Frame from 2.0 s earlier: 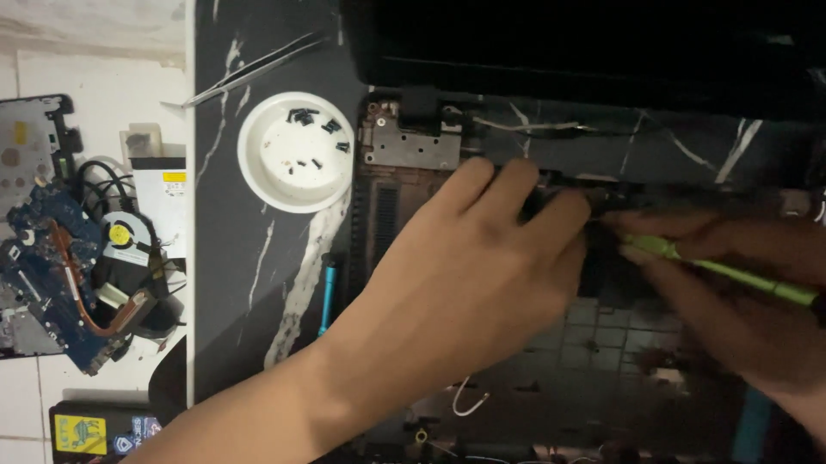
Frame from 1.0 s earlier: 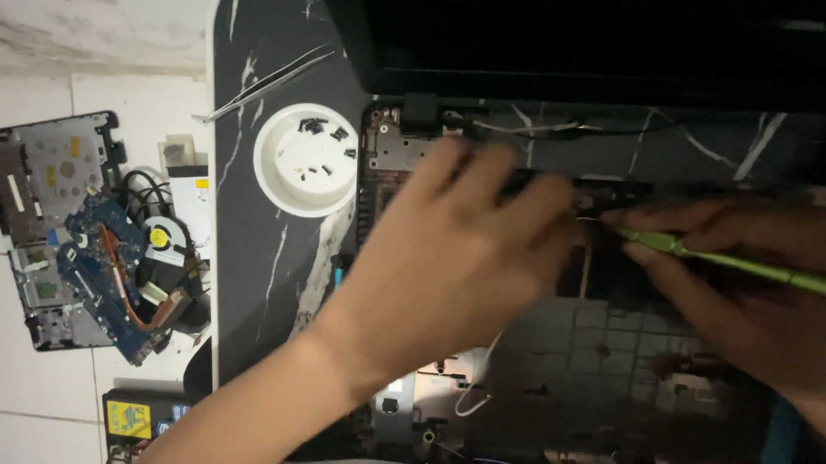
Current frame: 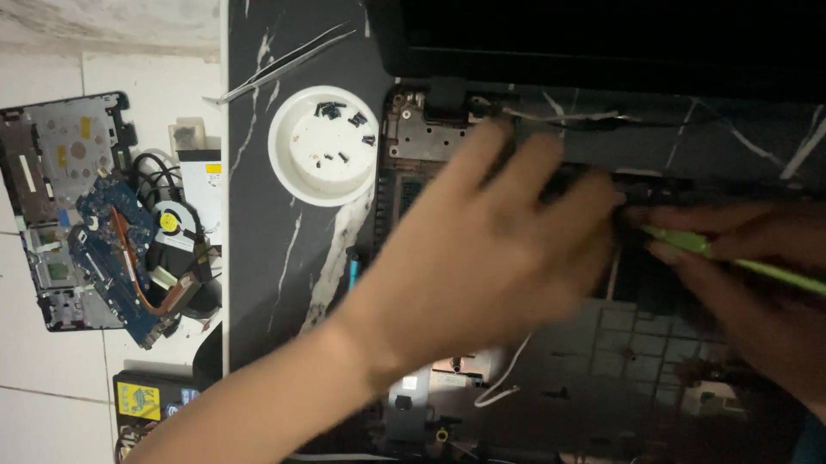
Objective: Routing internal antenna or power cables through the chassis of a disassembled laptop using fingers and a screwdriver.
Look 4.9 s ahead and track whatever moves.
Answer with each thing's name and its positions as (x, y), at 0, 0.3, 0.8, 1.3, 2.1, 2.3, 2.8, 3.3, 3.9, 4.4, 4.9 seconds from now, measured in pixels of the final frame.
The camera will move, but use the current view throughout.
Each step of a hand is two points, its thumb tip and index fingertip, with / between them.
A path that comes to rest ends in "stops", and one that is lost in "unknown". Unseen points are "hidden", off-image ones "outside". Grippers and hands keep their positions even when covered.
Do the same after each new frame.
green precision screwdriver: (743, 263) (749, 269) (745, 278) (751, 268) (741, 270) (749, 266) (747, 256) (767, 238) (787, 232) (753, 244) (722, 278)
thin white antenna cable: (520, 351) (573, 227) (600, 216) (592, 213) (581, 217) (578, 221) (575, 218) stops
left hand: (582, 217)/(569, 245) (591, 230)/(588, 217) (560, 241)/(552, 256) (557, 242)/(554, 236) (576, 213)/(532, 270) (534, 229)/(536, 232) (439, 290)/(489, 258) (409, 247)/(420, 258) (502, 285)/(479, 323) (535, 358)/(553, 275) (511, 332)/(530, 301)
right hand: (668, 254)/(685, 263) (672, 258)/(665, 231) (672, 261)/(665, 228) (673, 255)/(687, 257) (667, 254)/(679, 259) (667, 243)/(645, 223) (671, 240)/(660, 220) (691, 236)/(669, 215) (711, 223)/(698, 212) (673, 237)/(666, 215) (647, 283)/(687, 254)

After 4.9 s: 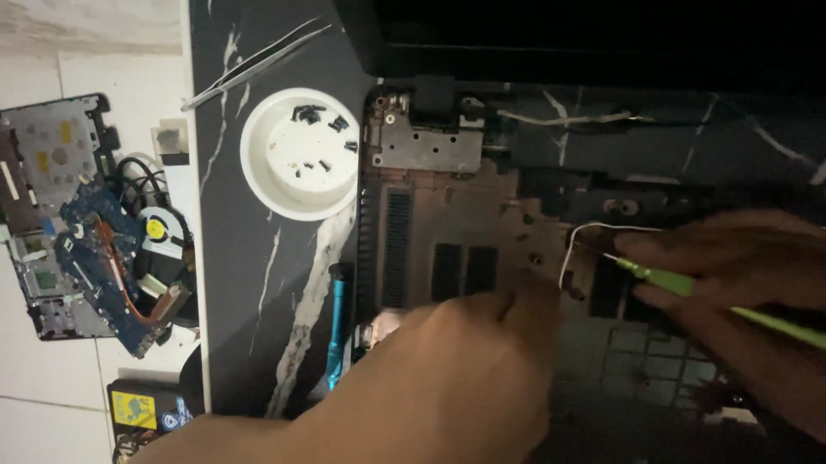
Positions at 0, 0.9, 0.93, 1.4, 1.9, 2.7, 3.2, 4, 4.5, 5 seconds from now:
green precision screwdriver: (733, 309) (770, 276) (772, 278) (755, 274) (743, 301) (729, 310) (723, 328) (733, 296) (723, 299) (738, 287)
thin white antenna cable: (574, 233) (604, 226) (604, 226) (626, 225) (608, 231) (611, 237) (629, 242) (585, 234) (582, 234) (568, 235)
left hand: (503, 363)/(523, 328) (548, 344)/(526, 288) (523, 329)/(522, 290) (526, 260)/(535, 275) (544, 238)/(580, 278) (530, 227)/(523, 276) (545, 254)/(551, 269) (545, 239)/(539, 277) (524, 318)/(504, 287) (454, 293)/(487, 337)
right hand: (650, 309)/(694, 283) (703, 280)/(676, 251) (701, 278)/(665, 244) (691, 272)/(702, 236) (659, 288)/(688, 285) (641, 298)/(692, 289) (624, 307)/(667, 315) (652, 286)/(695, 276) (642, 291)/(665, 273) (665, 276)/(658, 249)

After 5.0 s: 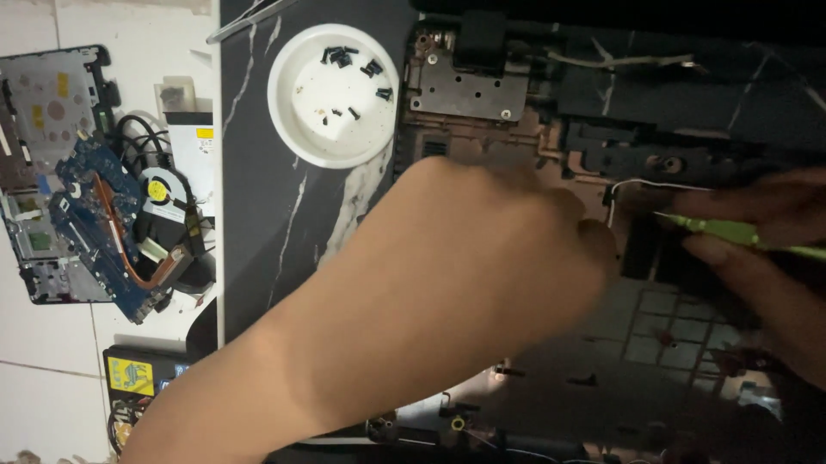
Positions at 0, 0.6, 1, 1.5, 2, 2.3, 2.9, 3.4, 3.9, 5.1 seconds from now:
green precision screwdriver: (782, 249) (771, 260) (771, 266) (769, 276) (764, 282) (774, 277) (773, 279) (771, 279) (768, 280) (768, 292)
left hand: (501, 239)/(537, 283) (478, 287)/(501, 301) (508, 280)/(536, 298) (509, 286)/(546, 298) (518, 286)/(547, 296) (557, 273)/(611, 213) (559, 273)/(562, 304) (543, 277)/(566, 297) (603, 190)/(562, 240) (616, 184)/(623, 245)
right hand: (703, 239)/(697, 212) (695, 253)/(685, 220) (686, 269)/(735, 244) (681, 271)/(675, 239) (681, 272)/(671, 248) (682, 275)/(707, 259) (685, 283)/(720, 258) (687, 281)/(704, 253) (682, 281)/(725, 268) (679, 300)/(712, 278)

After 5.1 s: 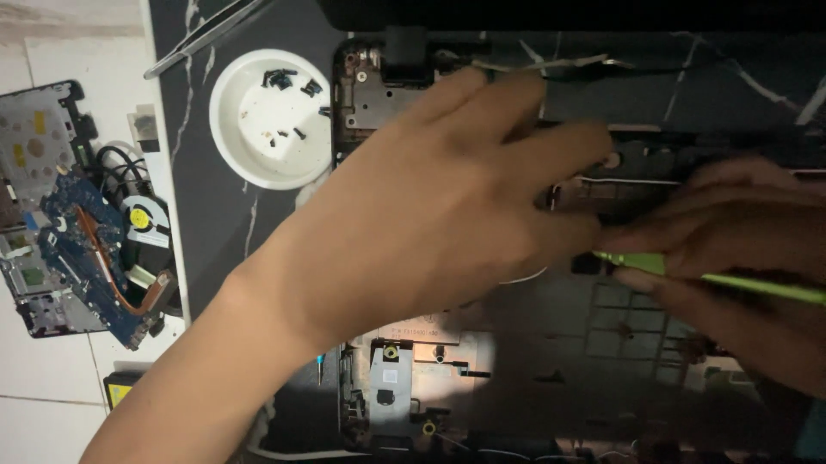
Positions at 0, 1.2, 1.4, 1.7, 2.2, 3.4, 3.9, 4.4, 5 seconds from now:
green precision screwdriver: (712, 277) (741, 265) (742, 264) (734, 260) (742, 255) (732, 281) (720, 274) (727, 275) (713, 264)
thin white antenna cable: (556, 191) (552, 210) (582, 179) (561, 182) (609, 181) (584, 179) (580, 176) (594, 177) (615, 178)
left hand: (543, 184)/(556, 244) (556, 194)/(517, 260) (544, 223)/(500, 303) (540, 216)/(504, 274) (569, 197)/(526, 258) (536, 190)/(492, 267) (565, 163)/(527, 218) (523, 189)/(533, 225) (534, 189)/(539, 227)
right hand: (632, 291)/(658, 267) (652, 272)/(639, 235) (649, 274)/(683, 250) (650, 273)/(658, 236) (657, 272)/(689, 249) (649, 296)/(680, 271) (635, 280)/(625, 245) (645, 271)/(633, 244) (642, 269)/(640, 244)

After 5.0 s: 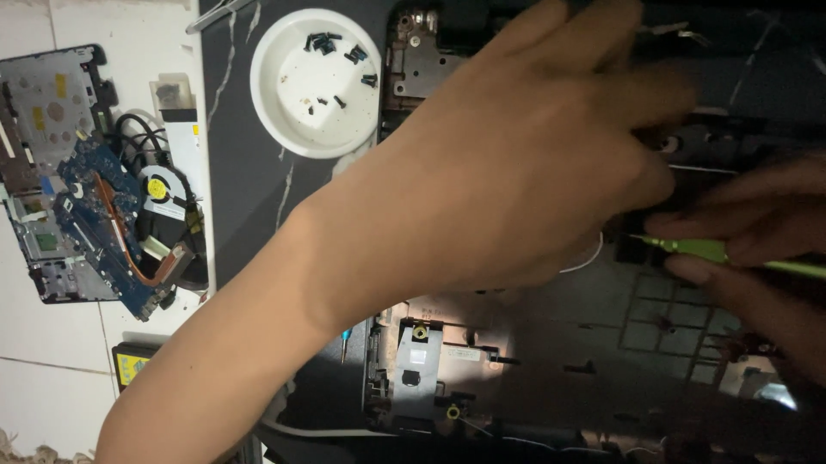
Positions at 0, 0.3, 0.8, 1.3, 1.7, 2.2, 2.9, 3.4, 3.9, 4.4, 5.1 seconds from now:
green precision screwdriver: (764, 263) (764, 261) (762, 264) (771, 267) (770, 256) (763, 259) (752, 272) (745, 273) (742, 272) (746, 280) (749, 276)
thin white antenna cable: (671, 166) (672, 167) (681, 171) (682, 168) (604, 172) (606, 172) (611, 173) (612, 177) (611, 178) stops
left hand: (593, 171)/(594, 211) (605, 173)/(602, 214) (589, 169)/(602, 188) (553, 178)/(579, 204) (580, 187)/(614, 200) (515, 199)/(495, 266) (542, 277)/(512, 334) (568, 249)/(554, 260) (580, 263)/(544, 273) (566, 276)/(517, 329) (564, 276)/(532, 297)
right hand: (684, 265)/(685, 239) (682, 261)/(664, 226) (684, 269)/(682, 257) (697, 283)/(731, 254) (688, 258)/(700, 224) (692, 260)/(709, 194) (666, 268)/(645, 239) (672, 277)/(666, 250) (667, 278)/(648, 243) (673, 281)/(647, 241) (664, 271)/(647, 236)

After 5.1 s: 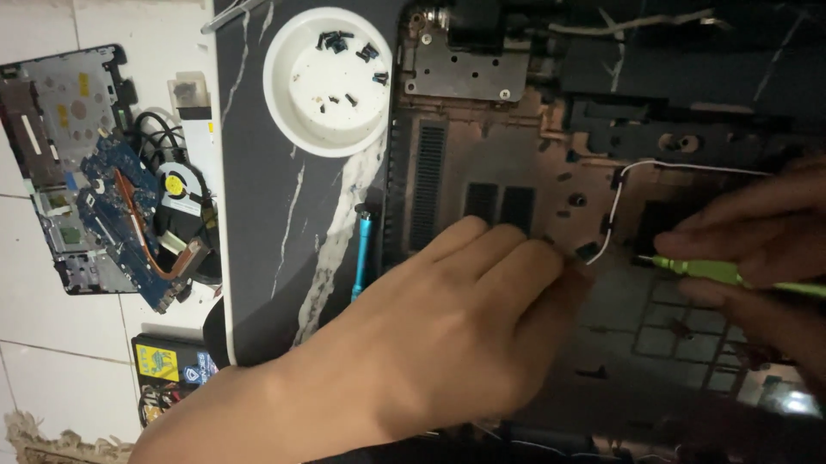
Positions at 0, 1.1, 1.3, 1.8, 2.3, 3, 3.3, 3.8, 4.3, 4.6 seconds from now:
green precision screwdriver: (772, 282) (767, 285) (764, 291) (768, 289) (766, 289) (765, 290) (764, 291) (763, 300) (766, 288) (759, 293)
left hand: (576, 280)/(543, 300) (587, 270)/(570, 269) (583, 268)/(573, 274) (576, 250)/(559, 284) (563, 250)/(551, 291) (587, 247)/(559, 290) (581, 238)/(557, 287) (588, 258)/(559, 295) (555, 251)/(544, 309) (563, 275)/(547, 320)
right hand: (681, 275)/(664, 239) (687, 278)/(660, 241) (686, 281)/(657, 250) (683, 287)/(661, 247) (679, 284)/(661, 249) (688, 285)/(656, 258) (685, 282)/(673, 268) (702, 287)/(679, 292) (691, 282)/(666, 249) (683, 290)/(659, 259)

